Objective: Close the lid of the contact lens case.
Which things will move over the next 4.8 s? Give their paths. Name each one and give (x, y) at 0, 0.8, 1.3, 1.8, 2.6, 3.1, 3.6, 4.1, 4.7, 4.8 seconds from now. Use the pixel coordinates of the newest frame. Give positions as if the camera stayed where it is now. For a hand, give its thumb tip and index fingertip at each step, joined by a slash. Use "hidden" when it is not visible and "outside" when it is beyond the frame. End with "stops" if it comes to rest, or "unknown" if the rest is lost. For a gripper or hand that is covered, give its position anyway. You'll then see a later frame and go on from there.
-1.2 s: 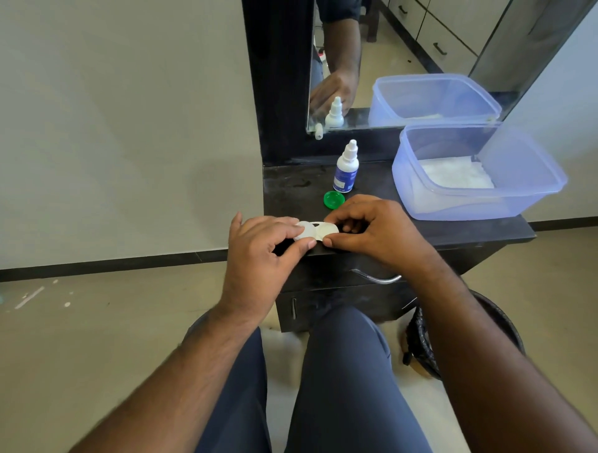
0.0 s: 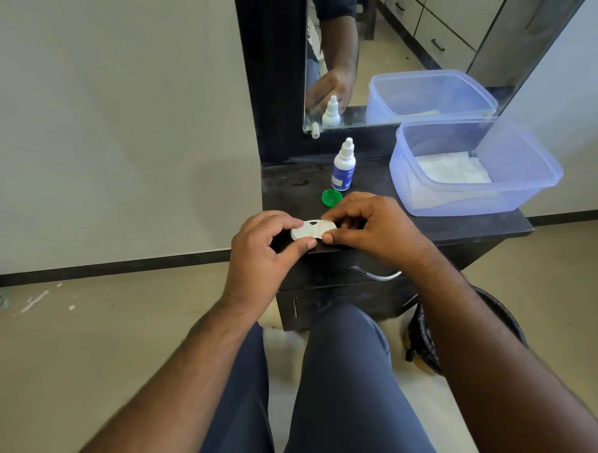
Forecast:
green lens case lid: (332, 197) (332, 197) (331, 198) (331, 196) (319, 195) (346, 207) (327, 214) (318, 217) (311, 222) (311, 222)
white contact lens case: (313, 229) (311, 229) (311, 228) (312, 227) (300, 224) stops
left hand: (311, 240)/(302, 222) (309, 242)/(302, 227) (310, 240)/(301, 226) (310, 239)/(303, 223) (296, 236)/(289, 220) stops
right hand: (325, 236)/(320, 218) (324, 236)/(318, 218) (335, 209)/(335, 193) (346, 214)/(351, 199) (304, 198)/(314, 176) (339, 220)/(347, 201) (326, 228)/(329, 206) (320, 232)/(322, 217) (317, 234)/(309, 209) (317, 233)/(310, 210)

